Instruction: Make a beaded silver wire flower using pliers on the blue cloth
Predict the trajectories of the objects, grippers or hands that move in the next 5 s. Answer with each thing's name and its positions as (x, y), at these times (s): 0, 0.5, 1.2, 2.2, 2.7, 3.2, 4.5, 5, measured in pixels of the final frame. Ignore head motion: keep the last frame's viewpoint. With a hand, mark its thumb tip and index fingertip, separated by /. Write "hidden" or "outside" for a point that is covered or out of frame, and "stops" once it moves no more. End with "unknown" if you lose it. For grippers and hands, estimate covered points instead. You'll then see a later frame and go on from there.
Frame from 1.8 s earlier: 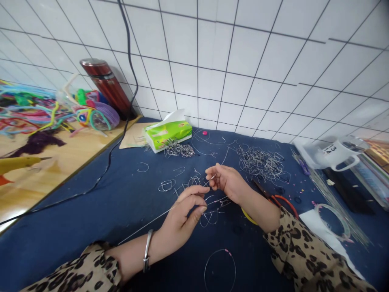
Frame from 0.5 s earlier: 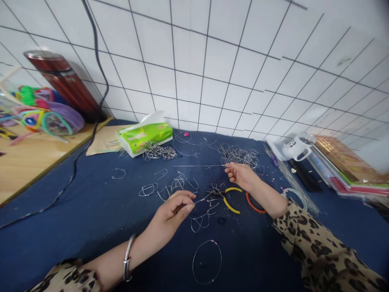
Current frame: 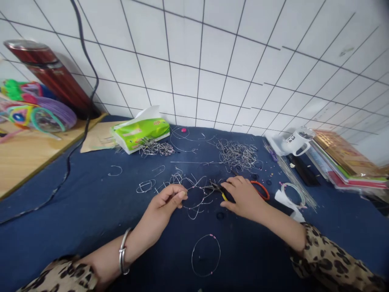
beaded silver wire flower: (198, 197) (196, 195) (191, 201) (191, 204) (192, 212) (191, 215) (192, 211) (192, 219)
yellow-handled pliers: (222, 192) (217, 182) (208, 180) (231, 176) (205, 190) (203, 191) stops
left hand: (185, 192)/(187, 196) (184, 190)/(186, 194) (184, 189)/(186, 192) (186, 192)/(187, 193) (188, 197)/(190, 200) (188, 199)/(190, 202) (187, 198)/(191, 200) (189, 201)/(192, 206)
right hand: (224, 200)/(222, 184) (225, 189)/(223, 183) (215, 189)/(216, 177) (233, 184)/(235, 178) (219, 190)/(213, 186) (216, 192)/(211, 188) (218, 193)/(213, 187) (217, 192)/(210, 190)

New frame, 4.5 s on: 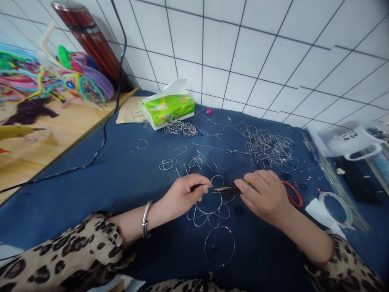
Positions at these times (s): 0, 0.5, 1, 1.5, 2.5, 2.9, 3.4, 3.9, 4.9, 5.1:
beaded silver wire flower: (210, 203) (210, 211) (210, 215) (212, 213) (210, 219) (209, 218) (209, 219) (213, 209) (207, 221) (204, 223)
yellow-handled pliers: (235, 189) (231, 190) (231, 193) (234, 192) (232, 193) (231, 195) (233, 195) (234, 187) (231, 196) (230, 197)
left hand: (206, 188)/(211, 190) (208, 191)/(211, 197) (210, 192)/(213, 198) (209, 192)/(212, 197) (209, 195)/(213, 200) (207, 195)/(211, 201) (206, 194)/(211, 201) (208, 192)/(212, 193) (211, 195)/(215, 201) (210, 197)/(214, 205)
right hand: (243, 189)/(237, 182) (241, 188)/(233, 184) (240, 190)/(234, 184) (238, 190)/(234, 187) (241, 190)/(236, 185) (240, 193)/(235, 188) (238, 194)/(235, 192) (243, 187)/(238, 181) (242, 192)/(234, 187) (241, 193)/(233, 190)

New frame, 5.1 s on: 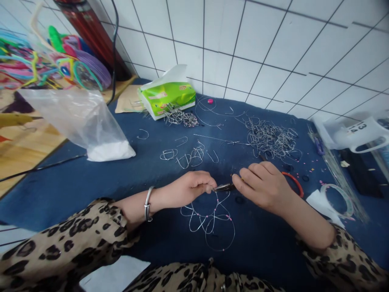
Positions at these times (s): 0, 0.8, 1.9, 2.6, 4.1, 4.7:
beaded silver wire flower: (205, 211) (205, 215) (210, 205) (212, 194) (208, 177) (207, 177)
yellow-handled pliers: (232, 187) (232, 187) (233, 184) (235, 177) (224, 178) (224, 177)
left hand: (211, 186)/(215, 194) (209, 186)/(214, 194) (211, 184)/(218, 187) (211, 177)/(216, 174) (201, 168)/(201, 167) (202, 169)/(201, 168)
right hand: (242, 183)/(234, 179) (241, 183)/(237, 180) (244, 180)/(237, 177) (245, 177)/(239, 170) (221, 182)/(229, 176) (221, 182)/(228, 178)

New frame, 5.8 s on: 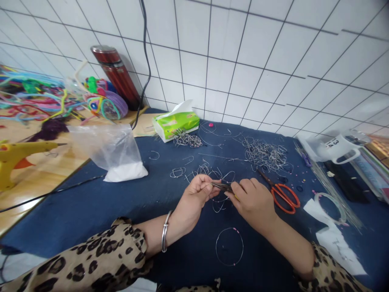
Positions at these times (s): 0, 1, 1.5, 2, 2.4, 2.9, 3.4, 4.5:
beaded silver wire flower: (218, 191) (221, 190) (222, 181) (223, 181) (223, 183) (222, 184) (221, 183) (220, 197)
left hand: (213, 184)/(212, 183) (212, 180)/(213, 183) (213, 181)/(213, 183) (213, 183)/(213, 184) (212, 183)/(213, 184) (214, 184)/(214, 185) (216, 183)/(218, 181) (215, 186)/(217, 191)
right hand: (230, 193)/(234, 187) (235, 192)/(238, 187) (231, 194)/(235, 190) (231, 194)/(235, 190) (234, 194)/(234, 189) (237, 191)/(235, 188) (230, 190)/(233, 189) (238, 190)/(236, 183)

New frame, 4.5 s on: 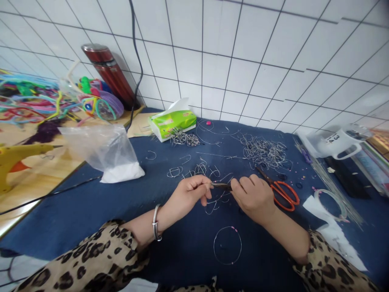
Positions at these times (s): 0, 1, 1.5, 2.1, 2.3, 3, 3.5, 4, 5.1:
beaded silver wire flower: (216, 195) (210, 210) (214, 206) (215, 205) (215, 206) (212, 205) (211, 211) (213, 212) (214, 200)
yellow-handled pliers: (229, 187) (228, 194) (232, 190) (232, 190) (233, 191) (233, 192) (234, 195) (235, 196) (234, 191)
left hand: (210, 185)/(213, 190) (208, 196)/(213, 202) (212, 192)/(217, 196) (211, 192)/(215, 198) (212, 192)/(217, 196) (214, 193)/(218, 193) (216, 194)/(219, 195) (217, 195)/(220, 195) (215, 190)/(216, 190)
right hand: (235, 188)/(233, 182) (239, 190)/(232, 188) (240, 187)/(236, 183) (240, 188)/(237, 184) (239, 189)/(237, 185) (235, 192)/(235, 190) (232, 197)/(234, 197) (233, 199)/(237, 201) (237, 191)/(236, 185)

